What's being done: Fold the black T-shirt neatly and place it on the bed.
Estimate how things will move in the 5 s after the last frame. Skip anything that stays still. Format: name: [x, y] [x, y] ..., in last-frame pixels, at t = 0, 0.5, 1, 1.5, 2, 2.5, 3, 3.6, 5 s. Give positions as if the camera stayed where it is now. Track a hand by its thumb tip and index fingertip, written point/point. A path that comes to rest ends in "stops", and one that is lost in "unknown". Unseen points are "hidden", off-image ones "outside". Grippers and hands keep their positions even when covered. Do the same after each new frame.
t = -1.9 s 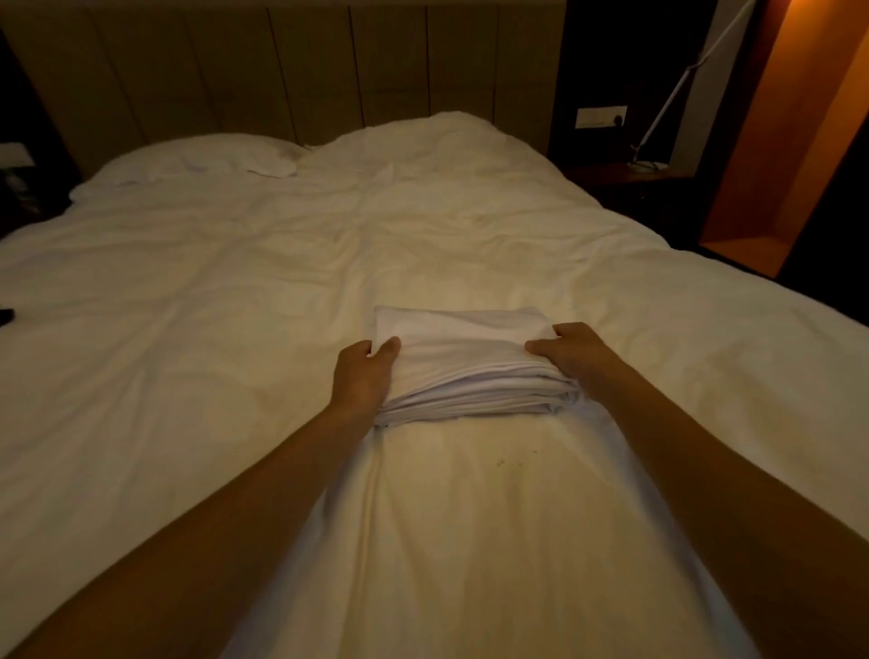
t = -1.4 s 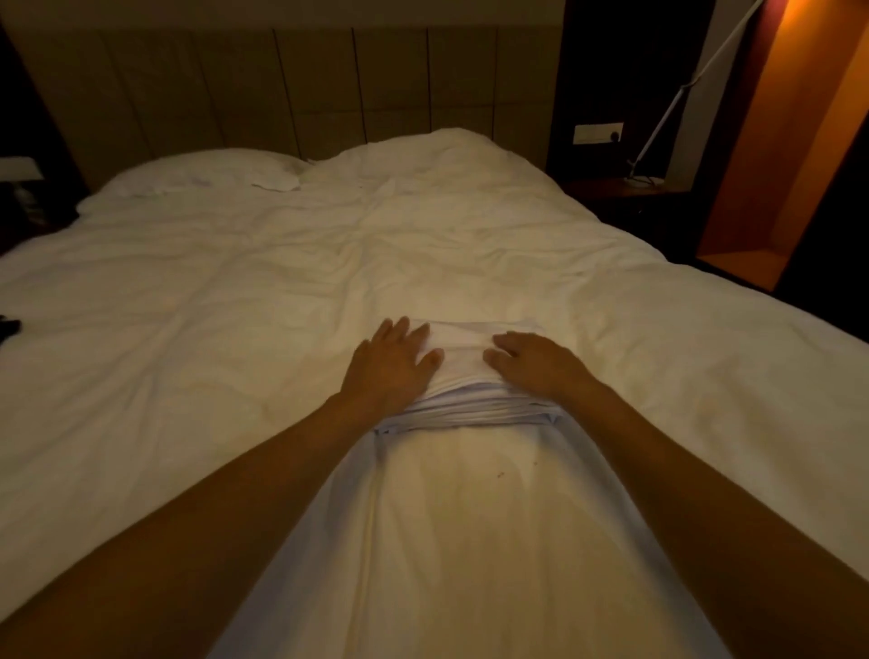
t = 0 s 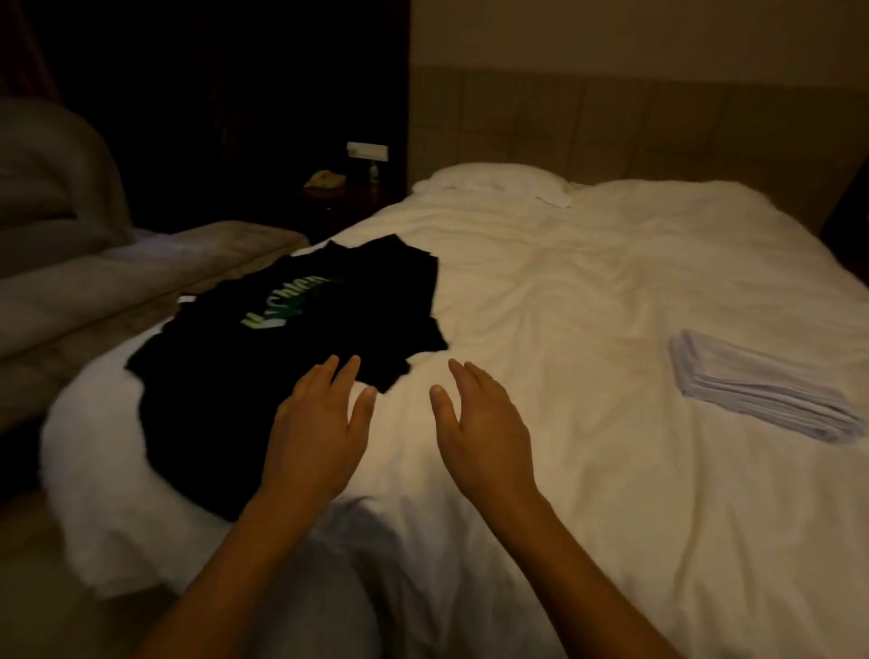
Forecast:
black T-shirt with green lettering: [310, 333] [310, 333] [311, 321] [318, 319] [361, 343] [571, 382] outside outside outside
left hand: [371, 382]/[351, 355] [269, 369]/[254, 343] [307, 332]/[301, 306] [301, 321]/[306, 345] [387, 341]/[384, 381] [542, 216]/[574, 228] outside unknown
right hand: [436, 383]/[452, 352] [315, 361]/[332, 335] [328, 316]/[333, 309] [346, 311]/[336, 326] [399, 328]/[393, 335] [628, 252]/[594, 269] unknown

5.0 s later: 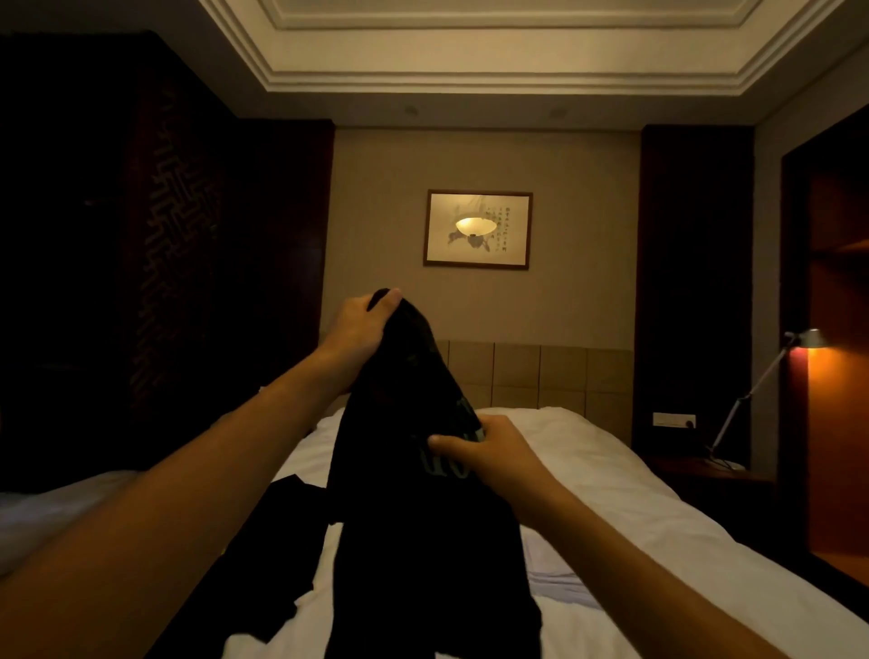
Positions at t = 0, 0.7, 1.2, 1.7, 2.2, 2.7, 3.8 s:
black T-shirt with green lettering: [421, 510] [451, 497] [515, 494] [482, 515] [406, 529] [453, 525] [445, 547]
left hand: [397, 287]/[405, 315] [414, 340]/[430, 395] [440, 450]/[468, 481] [412, 363]/[429, 372] [438, 311]/[453, 326] [452, 324]/[459, 344] [457, 348]/[471, 377]
right hand: [437, 436]/[435, 433] [475, 325]/[464, 330] [488, 322]/[498, 323] [519, 363]/[521, 372] [486, 352]/[474, 366] [471, 349]/[449, 360] [448, 370]/[437, 394]

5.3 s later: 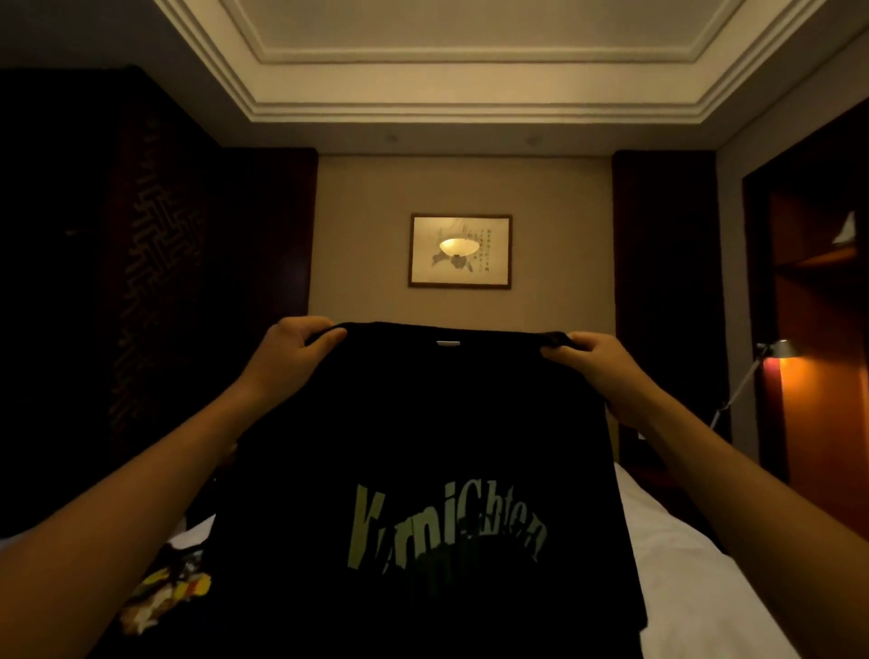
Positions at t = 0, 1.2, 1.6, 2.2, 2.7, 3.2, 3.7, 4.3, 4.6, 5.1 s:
black T-shirt with green lettering: [434, 543] [424, 625] outside outside [403, 648] outside stops
left hand: [343, 330]/[342, 351] [345, 372]/[330, 380] [349, 461]/[337, 475] [355, 517]/[344, 538] [355, 499]/[343, 508] [359, 537]/[342, 552] [361, 547]/[352, 539] [358, 620]/[347, 605] outside/[336, 657] outside
right hand: [543, 346]/[536, 348] [540, 379]/[554, 402] [507, 467]/[524, 481] [483, 531]/[486, 548] [452, 495]/[464, 506] [441, 535]/[454, 548] [438, 541]/[450, 545] [431, 616]/[439, 607] outside/[447, 657] outside

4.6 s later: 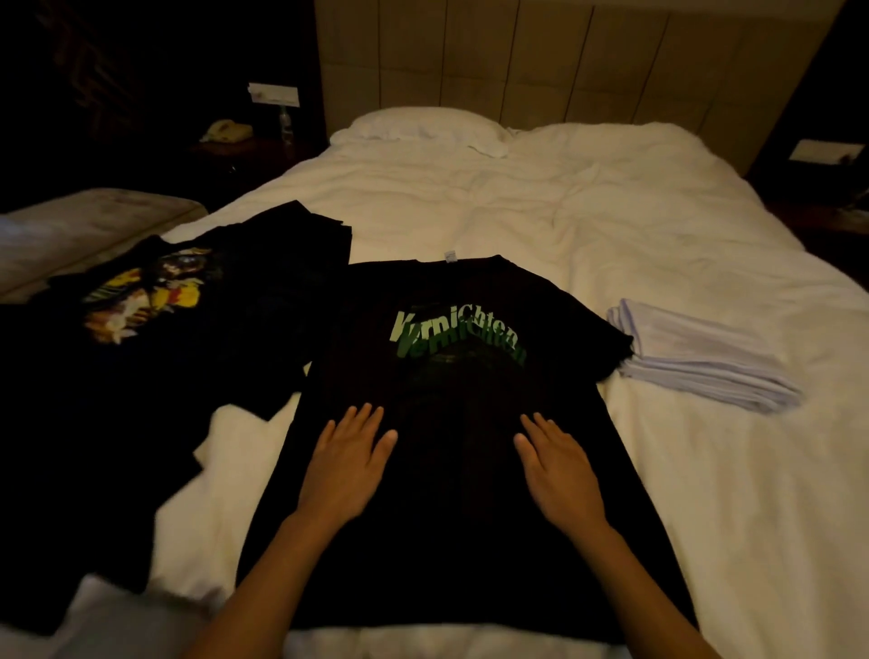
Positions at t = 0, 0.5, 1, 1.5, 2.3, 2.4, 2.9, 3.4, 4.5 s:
black T-shirt with green lettering: [458, 414] [458, 414] [458, 414] [458, 413] [465, 437] [468, 439] [470, 454] [484, 499] [477, 394]
left hand: [389, 430]/[377, 402] [381, 578]/[390, 552] [345, 607]/[373, 622] [300, 538]/[314, 512] [259, 581]/[277, 554] [284, 589]/[301, 561] [325, 614]/[329, 594] [467, 517]/[479, 522] [531, 322]/[518, 305]
right hand: [519, 435]/[524, 416] [557, 622]/[555, 581] outside/[550, 633] [613, 552]/[600, 527] [646, 602]/[648, 581] [642, 600]/[638, 584] [603, 630]/[602, 636] [629, 544]/[622, 518] [601, 294]/[592, 309]

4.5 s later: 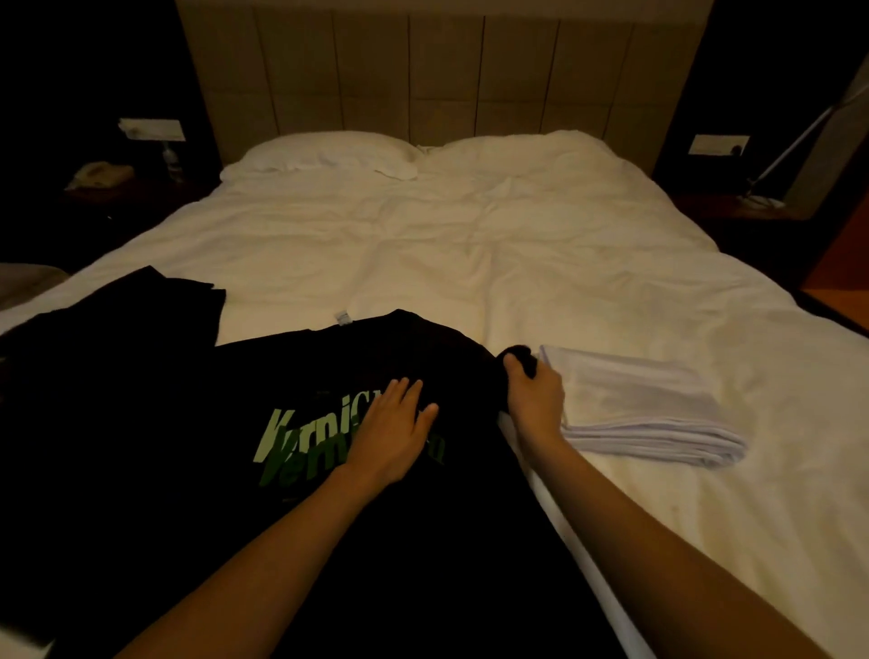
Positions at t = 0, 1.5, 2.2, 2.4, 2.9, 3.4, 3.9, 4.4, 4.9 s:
black T-shirt with green lettering: [367, 523] [360, 483] [357, 476] [355, 471] [383, 476] stops
left hand: [432, 402]/[419, 376] [487, 382]/[482, 361] [497, 379]/[483, 353] [483, 348]/[486, 351] [390, 365]/[401, 360] [438, 346]/[427, 332] [462, 325]/[454, 339] [468, 348]/[457, 347] [471, 321]/[456, 341]
right hand: [510, 357]/[503, 375] [542, 336]/[552, 343] [573, 325]/[573, 310] [530, 300]/[528, 285] [447, 339]/[448, 329] [464, 402]/[479, 383] [494, 407]/[492, 384] [485, 408]/[492, 393] [500, 403]/[495, 378]

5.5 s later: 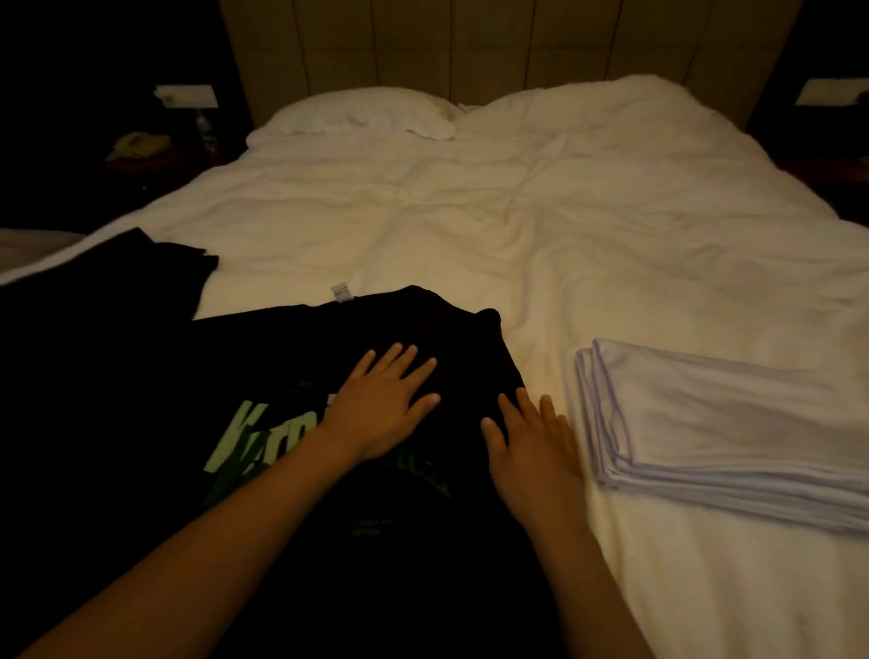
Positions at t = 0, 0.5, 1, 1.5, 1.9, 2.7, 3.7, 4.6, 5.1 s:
black T-shirt with green lettering: [373, 516] [373, 516] [373, 516] [373, 516] [342, 516] [302, 453] [263, 458] [410, 490] [381, 485]
left hand: [435, 393]/[434, 354] [182, 405]/[174, 355] outside outside outside outside outside [121, 458]/[130, 415] [112, 454]/[125, 423]
right hand: [489, 415]/[502, 388] [272, 405]/[313, 357] outside/[63, 463] [41, 497]/[83, 455] [15, 414]/[18, 428] [5, 355]/[33, 334] outside [246, 337]/[266, 324] [229, 322]/[246, 332]

